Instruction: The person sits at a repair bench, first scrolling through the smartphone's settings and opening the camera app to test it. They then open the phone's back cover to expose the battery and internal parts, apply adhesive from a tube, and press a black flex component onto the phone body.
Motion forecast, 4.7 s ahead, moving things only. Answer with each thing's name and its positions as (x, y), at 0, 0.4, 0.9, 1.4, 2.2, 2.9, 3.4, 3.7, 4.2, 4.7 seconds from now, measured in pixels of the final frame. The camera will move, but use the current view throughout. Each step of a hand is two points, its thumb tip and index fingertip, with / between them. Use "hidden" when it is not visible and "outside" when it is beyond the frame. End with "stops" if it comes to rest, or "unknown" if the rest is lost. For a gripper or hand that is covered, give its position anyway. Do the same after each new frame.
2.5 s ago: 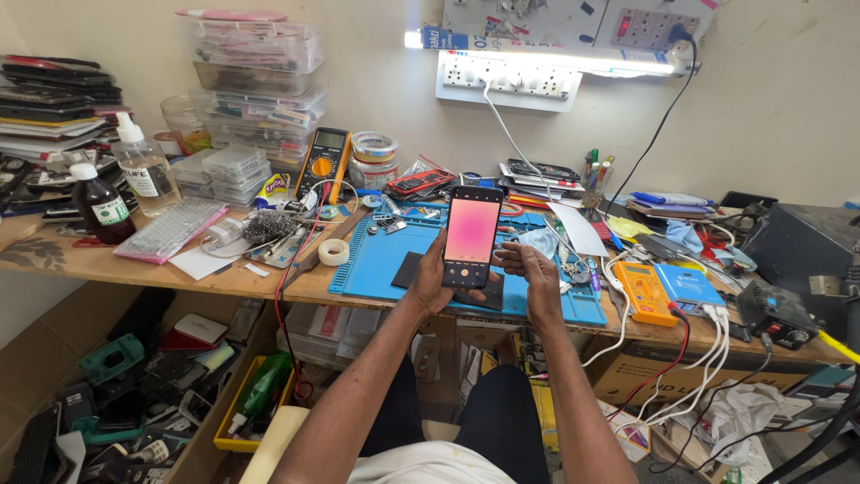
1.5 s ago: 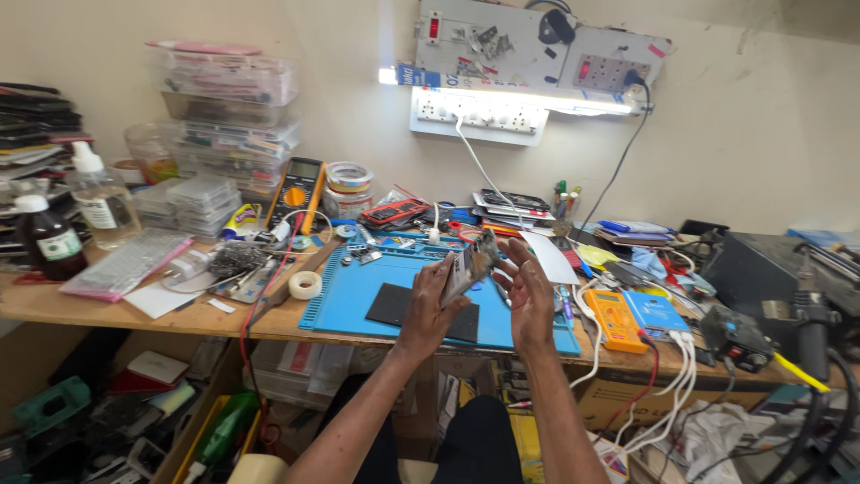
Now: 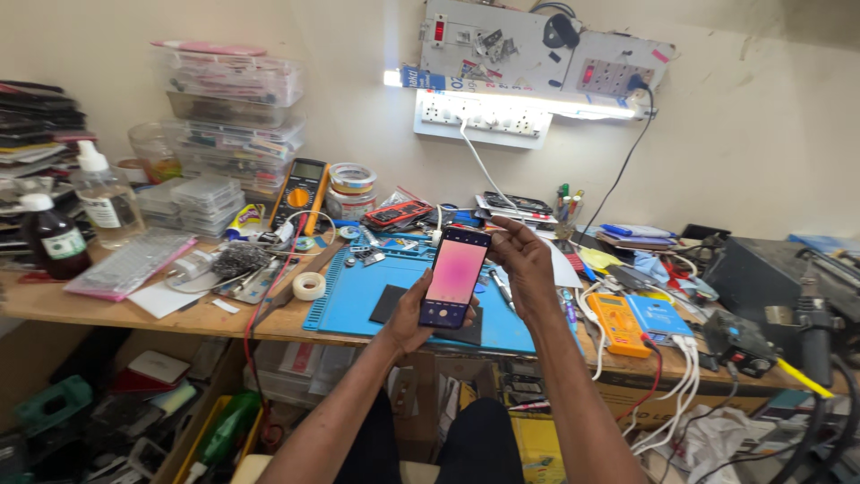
smartphone with exposed battery: (454, 276) (446, 275) (447, 276) (448, 276) (467, 261) (504, 295) (491, 296) (465, 288) (431, 263) (428, 273)
left hand: (426, 268)/(466, 279) (416, 265)/(462, 278) (417, 265)/(463, 278) (417, 265)/(463, 279) (470, 292)/(463, 256) (492, 254)/(500, 245) (483, 256)/(479, 236) (446, 265)/(467, 265) (406, 224)/(433, 229) (408, 223)/(423, 224)
right hand: (495, 235)/(492, 219) (486, 235)/(485, 216) (485, 236)/(483, 218) (486, 236)/(483, 219) (448, 321)/(469, 270) (497, 352)/(483, 297) (479, 355)/(471, 303) (445, 335)/(483, 283) (433, 304)/(454, 264) (455, 260)/(447, 256)

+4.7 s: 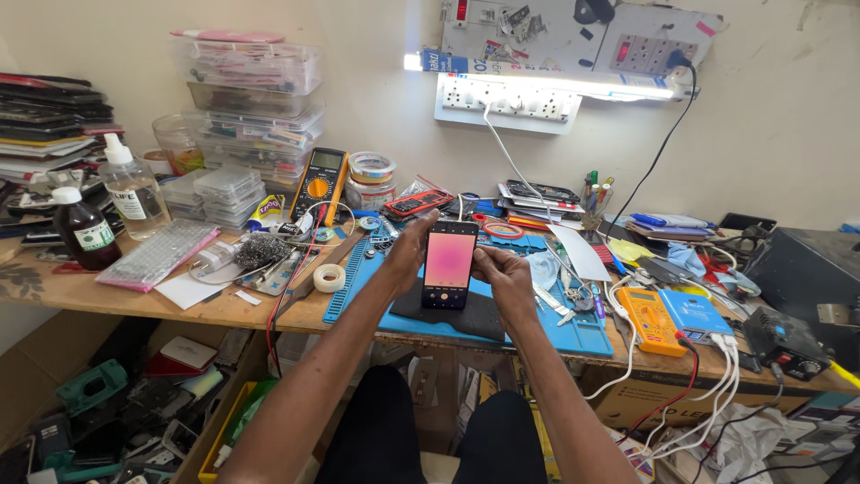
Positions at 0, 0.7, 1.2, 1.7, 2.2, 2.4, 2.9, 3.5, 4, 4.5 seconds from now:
smartphone with exposed battery: (449, 265) (447, 266) (447, 266) (447, 265) (447, 265) (447, 265) (446, 265) (437, 262) (434, 302) (448, 326)
left hand: (428, 213)/(443, 215) (449, 212)/(457, 232) (450, 213)/(458, 231) (449, 212)/(454, 231) (449, 211)/(454, 232) (449, 212)/(455, 232) (449, 213)/(456, 231) (461, 273)/(396, 221) (410, 286)/(444, 278) (422, 306)/(459, 304)
right hand: (477, 252)/(468, 247) (473, 252)/(466, 250) (474, 254)/(465, 249) (472, 254)/(465, 251) (474, 253)/(465, 249) (473, 252)/(466, 249) (471, 253)/(464, 249) (460, 252)/(455, 246) (446, 258)/(440, 239) (449, 283)/(434, 255)

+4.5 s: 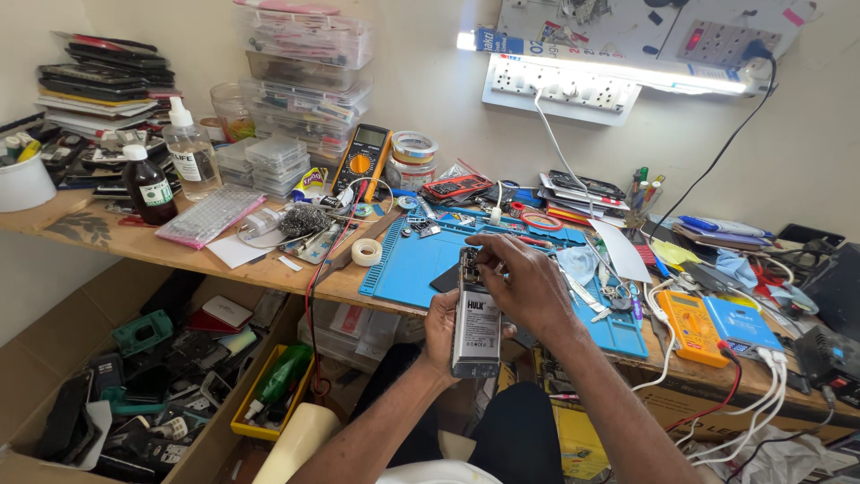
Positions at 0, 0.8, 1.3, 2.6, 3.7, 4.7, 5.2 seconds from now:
smartphone with exposed battery: (478, 311) (494, 261) (505, 252) (506, 249) (483, 226) (485, 291) (483, 295)
left hand: (454, 288)/(491, 290) (510, 266)/(483, 208) (523, 263)/(496, 197) (524, 259)/(494, 197) (507, 237)/(462, 180) (467, 268)/(520, 282) (466, 293)/(514, 305)
right hand: (483, 268)/(471, 238) (520, 231)/(521, 208) (535, 227)/(537, 203) (542, 220)/(530, 204) (539, 276)/(530, 259) (517, 274)/(509, 259) (511, 296)/(502, 279)

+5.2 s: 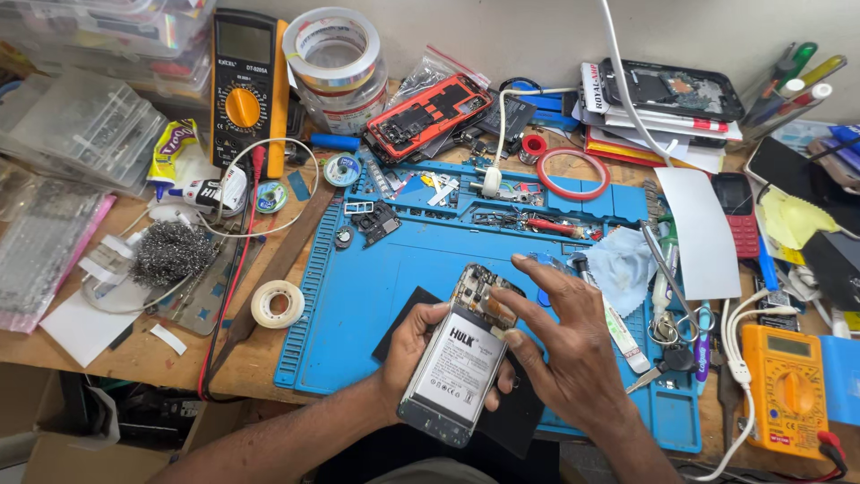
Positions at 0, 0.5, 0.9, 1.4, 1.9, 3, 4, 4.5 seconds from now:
smartphone with exposed battery: (462, 355) (464, 357) (464, 358) (467, 359) (426, 325) (420, 329) (420, 329) (443, 341)
small black camera flex module: (504, 377) (504, 377) (504, 377) (504, 377) (504, 377) (546, 379) (523, 355) (545, 366)
left hand: (447, 300)/(514, 328) (453, 303)/(516, 333) (453, 305)/(516, 332) (454, 309)/(523, 326) (410, 280)/(470, 297) (540, 379)/(547, 363) (516, 346)/(514, 355) (462, 357)/(453, 292)
right hand: (508, 333)/(498, 295) (527, 326)/(507, 285) (519, 341)/(494, 292) (553, 331)/(530, 275) (509, 403)/(516, 361) (556, 374)/(551, 359) (531, 367)/(534, 344) (550, 374)/(553, 355)

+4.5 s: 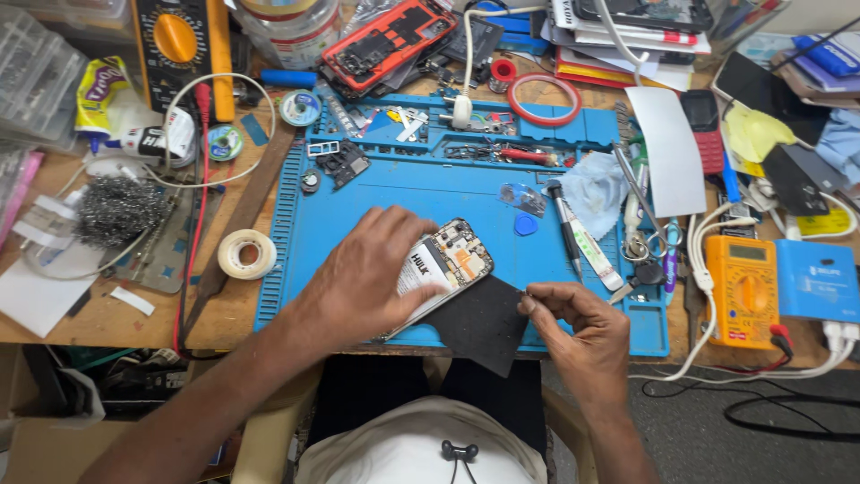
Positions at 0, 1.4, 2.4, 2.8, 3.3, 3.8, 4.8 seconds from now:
small black camera flex module: (524, 296) (493, 342) (470, 275) stops
left hand: (444, 294)/(430, 231) (483, 355)/(479, 340) (452, 336)/(454, 283) (451, 336)/(459, 287) (449, 336)/(463, 293) (446, 333)/(461, 290) (447, 339)/(449, 278)
right hand: (529, 305)/(531, 287) (504, 362)/(506, 335) (486, 279)/(476, 268) (481, 280)/(471, 271) (480, 283)/(470, 272) (479, 280)/(469, 269) (491, 314)/(472, 288)

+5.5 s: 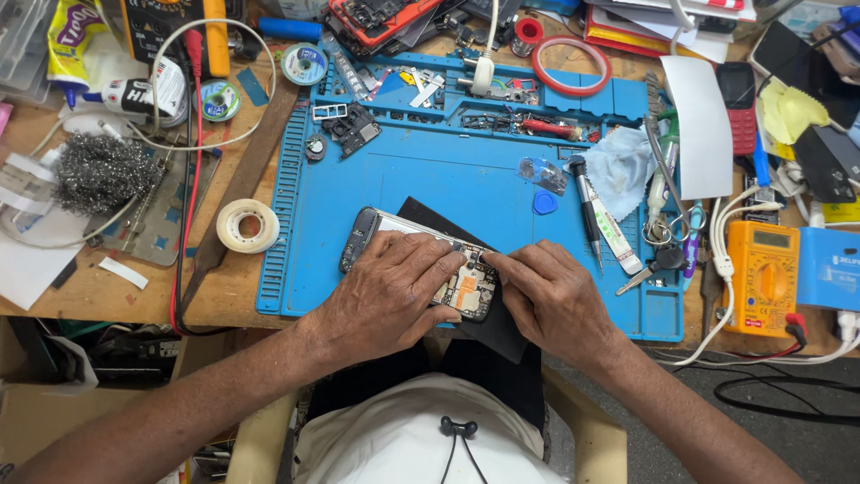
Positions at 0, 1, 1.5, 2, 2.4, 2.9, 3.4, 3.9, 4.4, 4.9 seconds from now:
left hand: (454, 321)/(459, 256) (454, 320)/(469, 244) (441, 319)/(458, 235) (432, 315)/(441, 235) (431, 307)/(432, 236) (406, 287)/(405, 235) (393, 288)/(383, 240) (156, 168)/(149, 155) (224, 200)/(200, 173) (424, 308)/(431, 243)
right hand: (507, 284)/(489, 253) (522, 275)/(503, 240) (638, 252)/(643, 228) (700, 268)/(705, 245) (681, 223)/(684, 206) (726, 206)/(729, 176) (715, 235)/(717, 212) (584, 225)/(582, 204) (585, 221)/(582, 201) (557, 275)/(557, 254)

